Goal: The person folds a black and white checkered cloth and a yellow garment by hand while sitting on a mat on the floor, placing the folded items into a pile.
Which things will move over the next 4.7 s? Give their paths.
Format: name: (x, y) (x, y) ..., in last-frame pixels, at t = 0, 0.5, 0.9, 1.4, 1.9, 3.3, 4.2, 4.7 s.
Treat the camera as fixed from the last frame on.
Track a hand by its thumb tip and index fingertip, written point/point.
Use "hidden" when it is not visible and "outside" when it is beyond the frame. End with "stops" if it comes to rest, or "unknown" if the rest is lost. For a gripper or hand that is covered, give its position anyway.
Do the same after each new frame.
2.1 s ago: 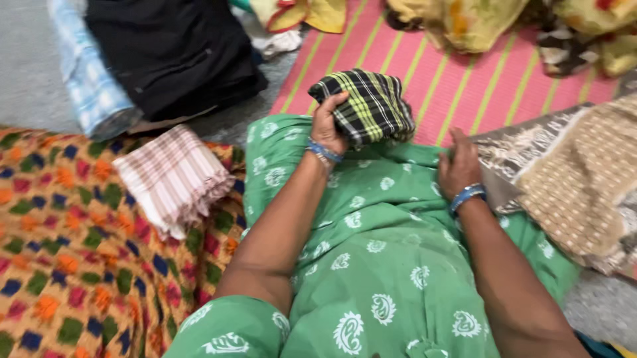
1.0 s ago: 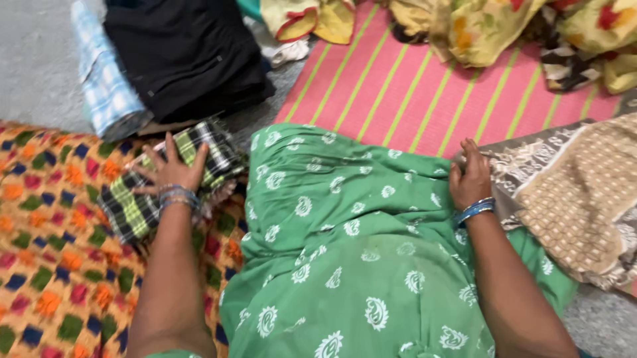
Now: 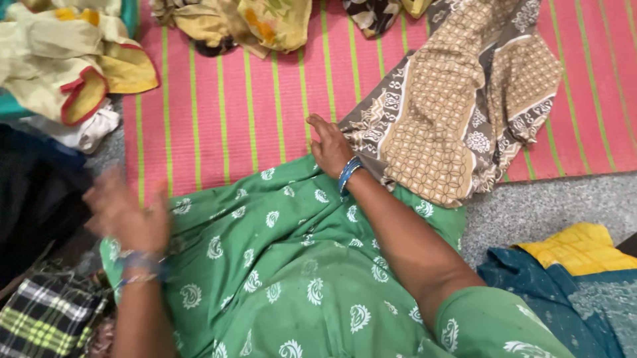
black and white checkered cloth: hidden hidden hidden hidden outside (335, 120) (323, 119) (340, 120)
left hand: (166, 188)/(113, 169) (292, 151)/(278, 122) (294, 157)/(276, 124) (294, 155)/(273, 120) (298, 159)/(277, 125) (244, 116)/(229, 109) (332, 163)/(334, 152) (249, 114)/(254, 106)
right hand: (312, 142)/(309, 118) (315, 128)/(316, 100) (355, 91)/(352, 58) unknown

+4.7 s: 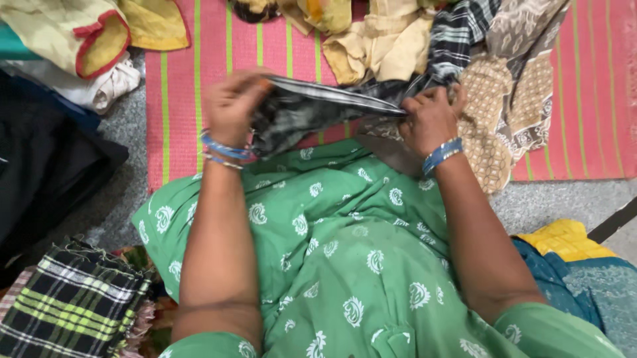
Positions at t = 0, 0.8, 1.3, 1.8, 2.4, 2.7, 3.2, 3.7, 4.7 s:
black and white checkered cloth: (353, 101) (320, 93) (320, 98) (315, 96) (317, 100) (308, 93) (307, 121) (296, 111) (303, 119)
left hand: (264, 85)/(267, 77) (312, 135)/(320, 116) (312, 135)/(316, 132) (294, 102)/(298, 109) (268, 92)/(268, 91) (190, 61)/(191, 64) (182, 58)/(162, 60) (341, 165)/(345, 144) (342, 160)/(346, 151)
right hand: (403, 125)/(406, 109) (385, 133)/(379, 122) (392, 128)/(392, 112) (344, 138)/(347, 108) (399, 117)/(399, 103) (434, 102)/(433, 89) (415, 90)/(413, 87) (387, 172)/(392, 158) (403, 156)/(399, 147)

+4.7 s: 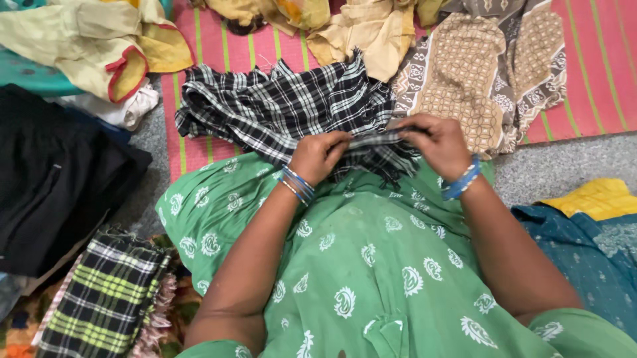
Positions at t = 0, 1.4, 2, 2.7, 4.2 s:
black and white checkered cloth: (304, 114) (451, 118) (363, 148) (410, 125) (367, 126)
left hand: (347, 148)/(350, 139) (230, 144)/(219, 110) (357, 196)/(367, 175) (338, 174)/(323, 149) (250, 157)/(273, 152)
right hand: (405, 136)/(399, 128) outside (386, 193)/(384, 167) (501, 133)/(505, 125) outside

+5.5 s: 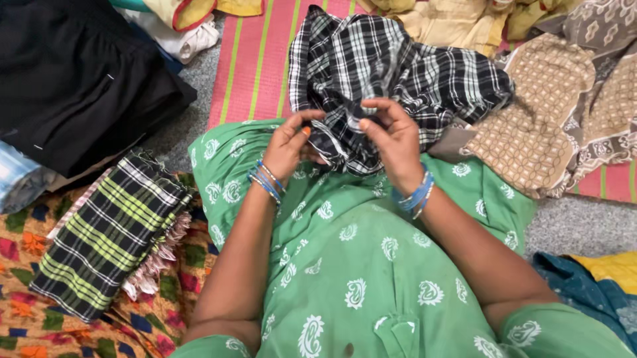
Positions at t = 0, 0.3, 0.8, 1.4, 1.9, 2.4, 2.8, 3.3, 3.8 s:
black and white checkered cloth: (383, 85) (385, 85) (387, 87) (385, 115) (394, 128) (426, 130) (419, 125) (444, 149) (454, 154)
left hand: (308, 131)/(316, 118) (325, 145)/(327, 134) (331, 143)/(333, 130) (331, 137)/(322, 126) (305, 91)/(302, 80) (259, 63)/(258, 59) (236, 150)/(242, 157) (316, 107)/(322, 97) (260, 100)/(259, 97)
right hand: (365, 122)/(367, 108) (358, 138)/(353, 132) (341, 165)/(346, 145) (383, 220)/(371, 216) (475, 217)/(472, 209) (610, 171)/(628, 175) (580, 139)/(609, 141) (620, 206)/outside outside

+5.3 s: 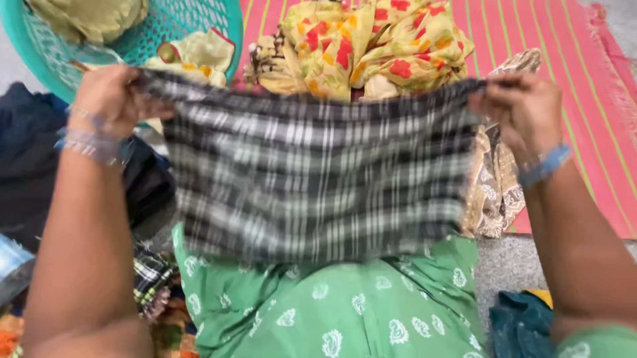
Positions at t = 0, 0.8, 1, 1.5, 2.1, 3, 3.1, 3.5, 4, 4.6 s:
black and white checkered cloth: (318, 174) (309, 148) (302, 171) (295, 178) (290, 174) (299, 182) (299, 179) (292, 177) (289, 174) (288, 173)
left hand: (132, 68)/(136, 77) (139, 210)/(143, 214) (148, 245)/(152, 246) (142, 227)/(115, 229) (298, 231)/(300, 221) (283, 201)/(285, 199) (283, 205)/(281, 204) (293, 206)/(289, 207) (303, 207)/(298, 207) (309, 227)/(308, 222)
right hand: (495, 86)/(495, 80) (461, 225)/(461, 218) (436, 245)/(433, 236) (439, 218)/(430, 210) (293, 212)/(284, 187) (286, 189)/(276, 167) (285, 167)/(281, 145) (262, 192)/(249, 173) (251, 180)/(239, 160) unknown

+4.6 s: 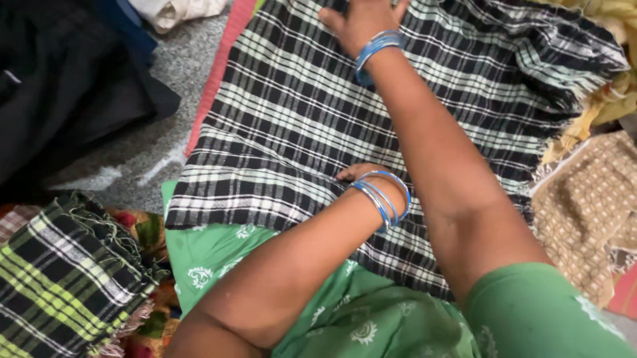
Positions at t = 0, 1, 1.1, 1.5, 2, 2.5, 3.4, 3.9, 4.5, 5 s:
black and white checkered cloth: (373, 124) (369, 138) (368, 131) (371, 129) (398, 164) (408, 163) (435, 150) (411, 93) (406, 88) (392, 83)
left hand: (376, 214)/(369, 199) (352, 159)/(357, 118) (341, 162)/(359, 111) (353, 178)/(349, 117) (245, 191)/(211, 156) (170, 154)/(148, 135) (130, 69)/(135, 60) outside (320, 52)/outside (360, 110)/(362, 63)

